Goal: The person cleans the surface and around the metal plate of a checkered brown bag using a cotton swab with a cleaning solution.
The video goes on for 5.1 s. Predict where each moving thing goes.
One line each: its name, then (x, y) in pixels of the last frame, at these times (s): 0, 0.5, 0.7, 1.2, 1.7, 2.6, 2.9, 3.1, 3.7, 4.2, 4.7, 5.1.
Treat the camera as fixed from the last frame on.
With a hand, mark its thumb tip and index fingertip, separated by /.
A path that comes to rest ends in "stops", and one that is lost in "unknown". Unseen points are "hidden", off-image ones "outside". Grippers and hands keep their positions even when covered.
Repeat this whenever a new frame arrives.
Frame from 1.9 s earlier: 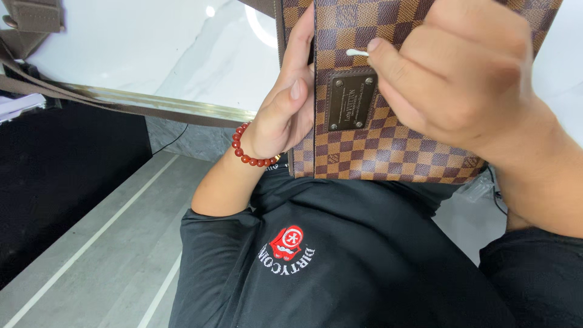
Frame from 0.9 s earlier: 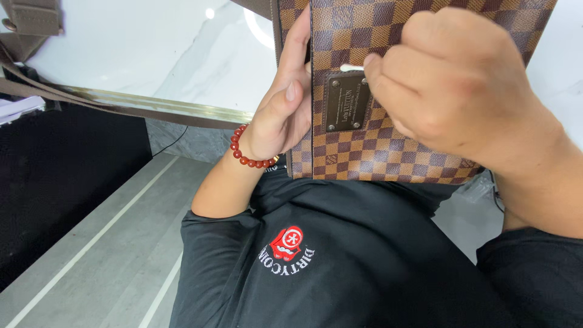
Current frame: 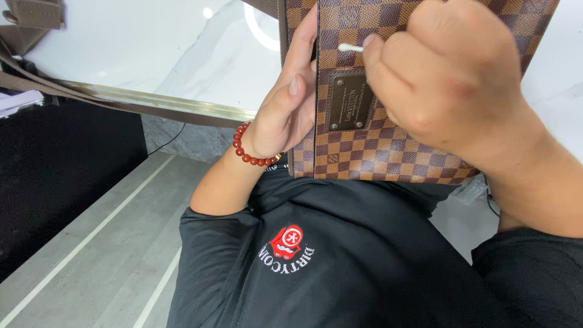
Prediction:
white cotton swab: (358, 49) (354, 67) (368, 60) (346, 67) (353, 44) (348, 54) (345, 45) (346, 46) (341, 68) (344, 67) (389, 39) (388, 41)
left hand: (296, 83)/(324, 13) (295, 80)/(324, 11) (294, 80)/(323, 12) (295, 77)/(324, 12) (292, 75)/(326, 12) (294, 73)/(328, 10) (297, 71)/(331, 9) (297, 70)/(333, 10) (296, 70)/(331, 9) (294, 70)/(328, 12) (282, 56)/(341, 27) (279, 58)/(339, 34)
right hand: (374, 64)/(369, 47) (373, 59)/(373, 56) (384, 62)/(378, 52) (373, 66)/(367, 55) (369, 61)/(364, 49) (367, 69)/(360, 54) (366, 57)/(357, 39) (360, 58)/(355, 42) (372, 67)/(364, 50) (374, 65)/(368, 47) (425, 47)/(420, 45) (401, 59)/(414, 65)

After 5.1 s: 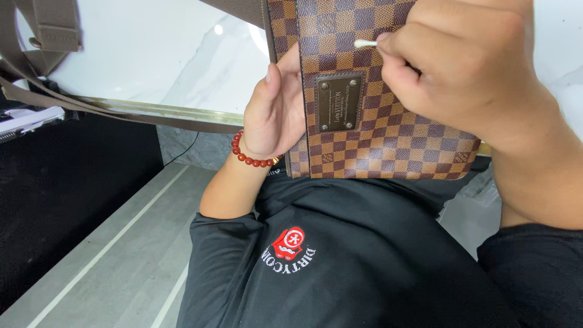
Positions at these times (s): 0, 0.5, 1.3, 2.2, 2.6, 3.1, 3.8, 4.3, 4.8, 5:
white cotton swab: (373, 44) (386, 55) (381, 37) (364, 53) (368, 36) (366, 32) (354, 41) (350, 37) (373, 49) (374, 47)
left hand: (270, 66)/(328, 41) (271, 68)/(326, 35) (274, 70)/(326, 33) (278, 77)/(330, 38) (278, 83)/(328, 38) (275, 80)/(327, 34) stops
right hand: (387, 60)/(399, 65) (404, 70)/(414, 68) (414, 50)/(410, 48) (393, 62)/(384, 56) (386, 57)/(385, 59) (374, 48)/(384, 53) (369, 58)/(367, 61) (363, 58)/(361, 58) (373, 49)/(375, 41) (382, 61)/(385, 44)

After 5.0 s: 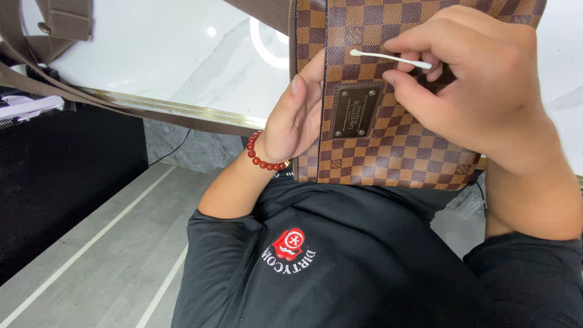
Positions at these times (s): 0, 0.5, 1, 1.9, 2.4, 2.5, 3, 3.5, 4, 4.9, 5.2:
white cotton swab: (390, 57) (381, 54) (360, 65) (353, 46) (348, 57) (352, 43) (355, 42) (349, 65) (341, 56) (363, 48) (396, 28)
brown checkered shoulder bag: (402, 94) (405, 93) (399, 92) (390, 90) (393, 91) (393, 92) (390, 93) stops
left hand: (297, 78)/(350, 46) (299, 76)/(349, 45) (297, 74)/(352, 47) (289, 56)/(344, 28) (294, 55)/(345, 25) (294, 57)/(340, 19) (287, 54)/(341, 18) (288, 54)/(339, 19) (283, 54)/(337, 19) (283, 54)/(335, 19) (280, 58)/(335, 24)
right hand: (395, 71)/(402, 56) (397, 68)/(396, 68) (381, 65)/(385, 63) (365, 66)/(368, 63) (369, 68)/(367, 62) (368, 65)/(367, 58) (376, 59)/(374, 57) (377, 61)/(377, 60) (365, 62)/(368, 60) (379, 70)/(379, 68) (409, 45)/(408, 43)

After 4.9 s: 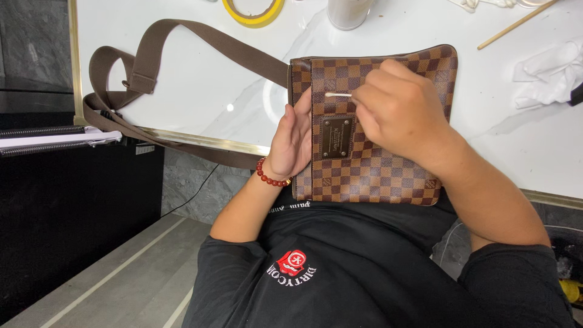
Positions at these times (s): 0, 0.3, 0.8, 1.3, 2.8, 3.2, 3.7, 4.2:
white cotton swab: (343, 95) (365, 81) (336, 101) (336, 102) (381, 108) (372, 102) (360, 105) (352, 98)
right hand: (357, 109)/(356, 107) (375, 92)/(374, 90) (350, 115)/(348, 109) (354, 106)/(357, 106) (401, 112)/(402, 112) (396, 96)/(396, 101) (382, 101)/(383, 102) (370, 102)/(371, 102)

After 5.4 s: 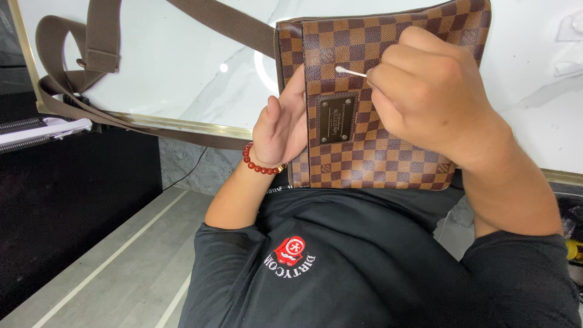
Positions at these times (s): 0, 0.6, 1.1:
white cotton swab: (358, 74) (363, 44) (427, 17)
right hand: (382, 71)/(391, 79) (378, 62)/(377, 63) (442, 34)/(434, 29)

